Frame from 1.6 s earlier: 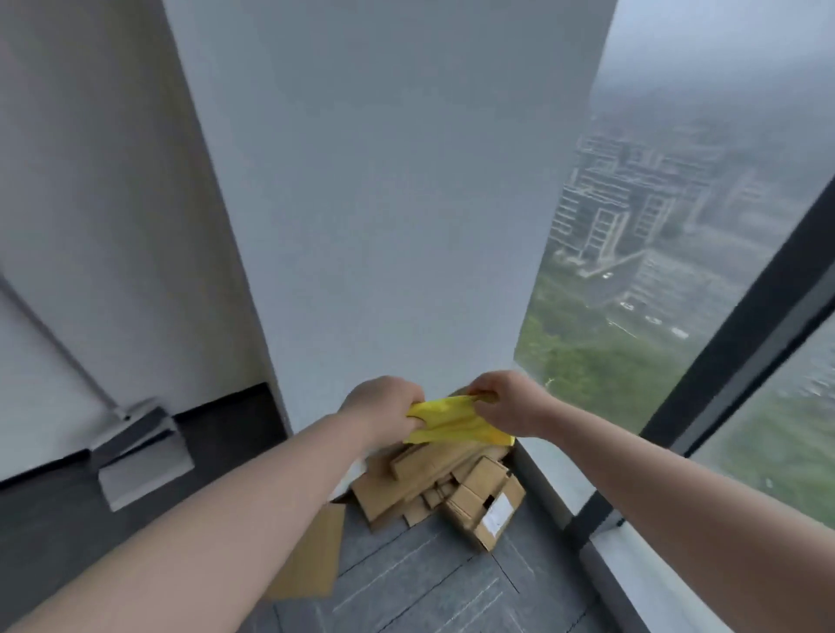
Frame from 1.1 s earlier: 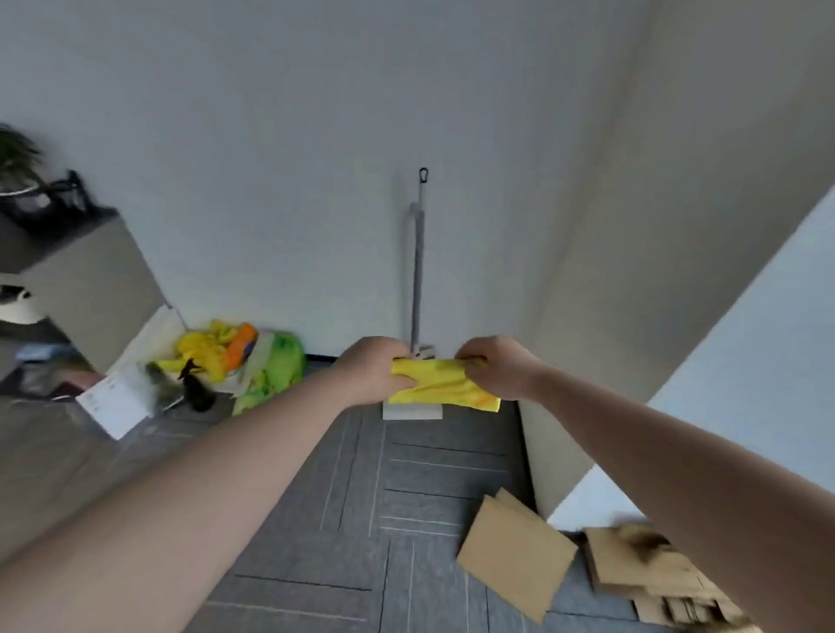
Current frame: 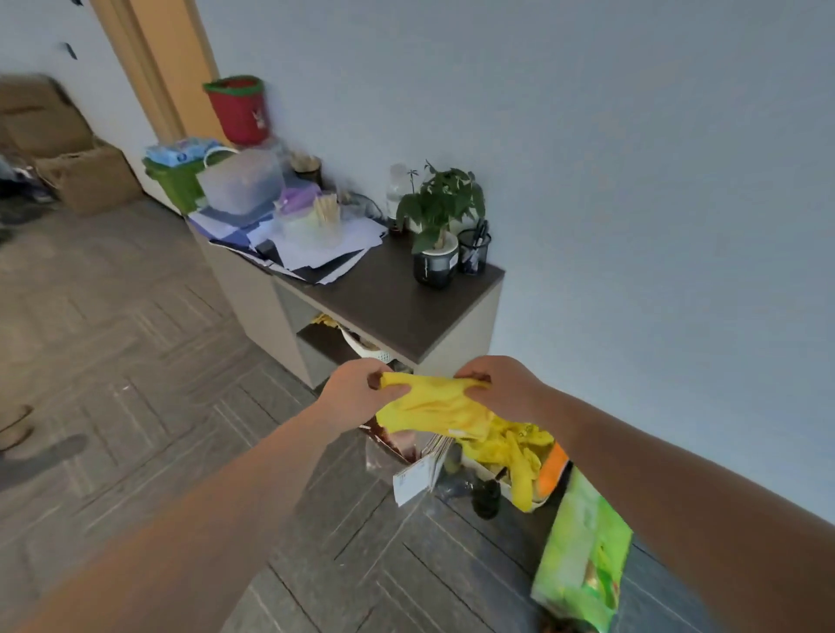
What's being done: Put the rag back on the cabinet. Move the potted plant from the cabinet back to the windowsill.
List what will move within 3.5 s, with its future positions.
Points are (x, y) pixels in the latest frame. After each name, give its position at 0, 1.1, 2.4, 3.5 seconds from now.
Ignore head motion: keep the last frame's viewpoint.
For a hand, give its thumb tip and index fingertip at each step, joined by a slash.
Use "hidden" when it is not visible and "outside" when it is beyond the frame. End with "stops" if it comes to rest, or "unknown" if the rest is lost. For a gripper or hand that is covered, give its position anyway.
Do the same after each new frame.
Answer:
yellow rag: (433, 406) (393, 295) (394, 294) hidden
potted green plant: (438, 231) (438, 231) (444, 225) outside
left hand: (409, 384)/(394, 384) (388, 298)/(391, 294) (419, 260)/(432, 247) outside
right hand: (474, 390)/(458, 377) (417, 305)/(420, 304) (423, 262)/(460, 249) outside

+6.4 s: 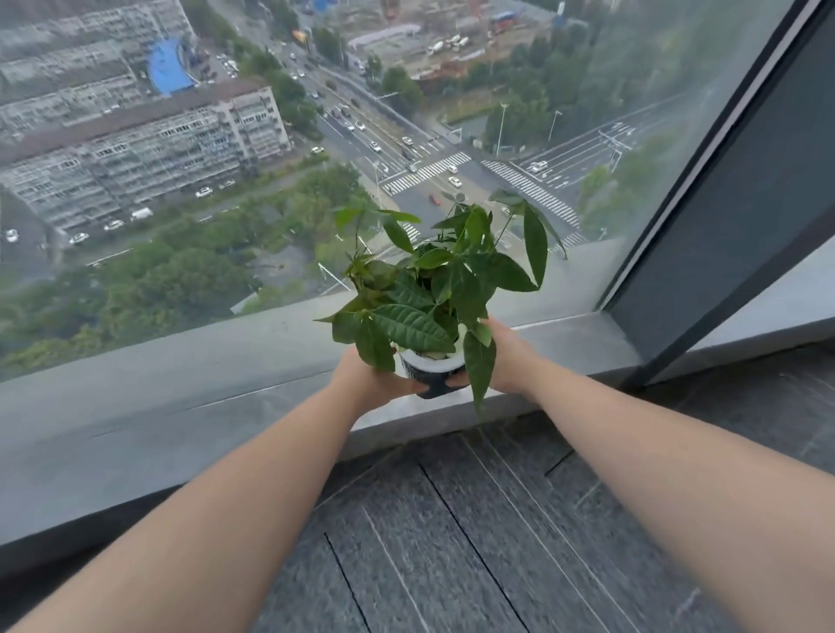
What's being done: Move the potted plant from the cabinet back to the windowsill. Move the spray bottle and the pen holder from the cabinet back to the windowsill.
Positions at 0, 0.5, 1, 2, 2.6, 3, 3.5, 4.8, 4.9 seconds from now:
potted green plant: (432, 311) (438, 315) (442, 312) (438, 340) stops
left hand: (434, 385)/(409, 336) (430, 385)/(408, 334) (437, 387)/(410, 340) (282, 362)/(262, 320) unknown

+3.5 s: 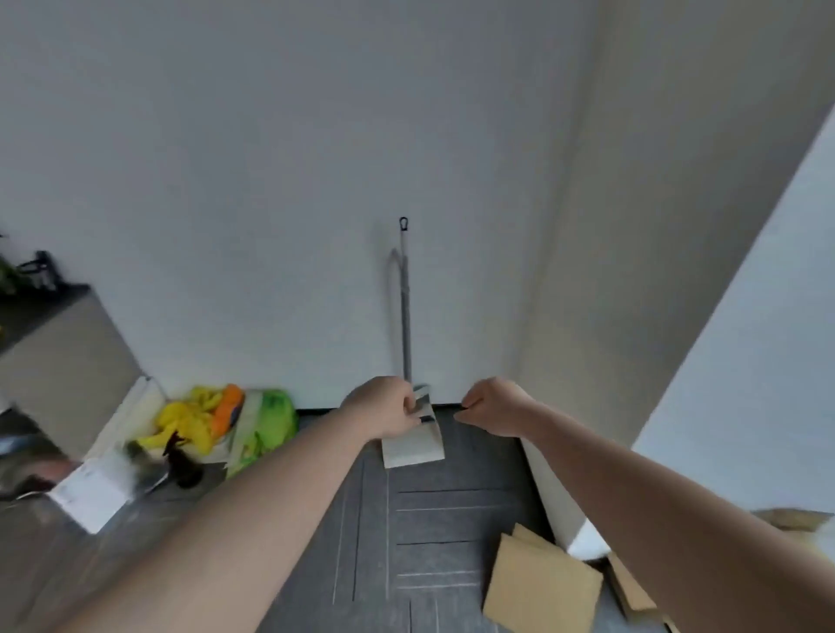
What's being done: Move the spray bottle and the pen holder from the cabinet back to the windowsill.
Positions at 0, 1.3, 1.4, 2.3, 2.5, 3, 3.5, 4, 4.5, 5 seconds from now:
green spray bottle: hidden outside outside outside outside outside (7, 251) (62, 312) (158, 486) outside
black mesh pen holder: (42, 274) (42, 274) (42, 274) (40, 274) (45, 276) (43, 265) (48, 273) (86, 356) (165, 594) outside
left hand: (420, 419)/(412, 411) outside outside outside outside outside (1, 266)/(23, 249) (40, 331)/(78, 313) (127, 523)/(181, 494) outside
right hand: (456, 415)/(465, 415) outside outside (3, 275)/(48, 270) (13, 276)/(52, 268) (13, 262)/(49, 255) (12, 266)/(51, 263) (49, 344)/(87, 351) (138, 557)/(164, 620) outside

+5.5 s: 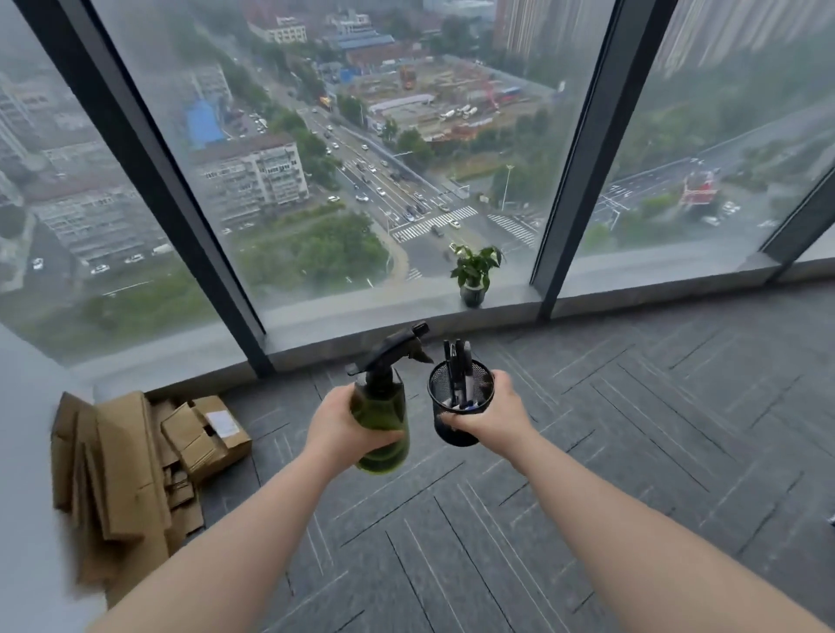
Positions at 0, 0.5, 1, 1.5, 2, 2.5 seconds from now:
green spray bottle: (378, 406) (346, 272) (335, 267) (338, 299) (336, 307) (336, 308)
black mesh pen holder: (461, 399) (409, 266) (377, 267) (373, 297) (369, 304) (370, 306)
left hand: (408, 433)/(380, 397) (363, 280)/(344, 272) (347, 274)/(335, 266) (347, 307)/(338, 297) (344, 314)/(334, 306) (344, 313)/(333, 305)
right hand: (442, 414)/(478, 377) (401, 273)/(419, 261) (368, 273)/(384, 262) (367, 303)/(379, 292) (364, 311)/(375, 299) (365, 314)/(375, 300)

